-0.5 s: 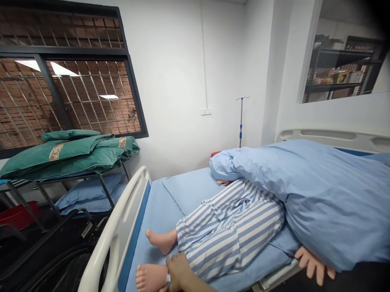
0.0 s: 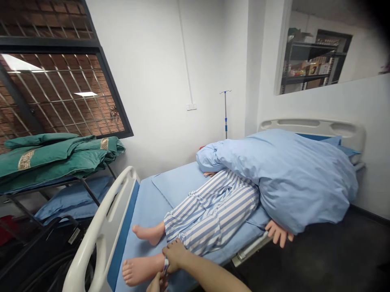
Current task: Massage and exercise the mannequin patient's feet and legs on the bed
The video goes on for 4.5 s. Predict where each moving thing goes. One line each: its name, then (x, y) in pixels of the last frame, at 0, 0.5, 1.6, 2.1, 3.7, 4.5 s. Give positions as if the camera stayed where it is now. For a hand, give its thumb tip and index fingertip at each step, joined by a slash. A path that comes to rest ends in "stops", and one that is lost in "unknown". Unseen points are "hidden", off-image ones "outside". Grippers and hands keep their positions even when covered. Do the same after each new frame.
mannequin's right leg in striped pajamas: (189, 208) (189, 208) (192, 203) (189, 194) (190, 185) (188, 191)
right hand: (169, 270)/(164, 254) (209, 229)/(204, 219) (206, 213)/(205, 212) (201, 212)/(199, 208) (202, 184)/(203, 184) (202, 187)/(203, 187)

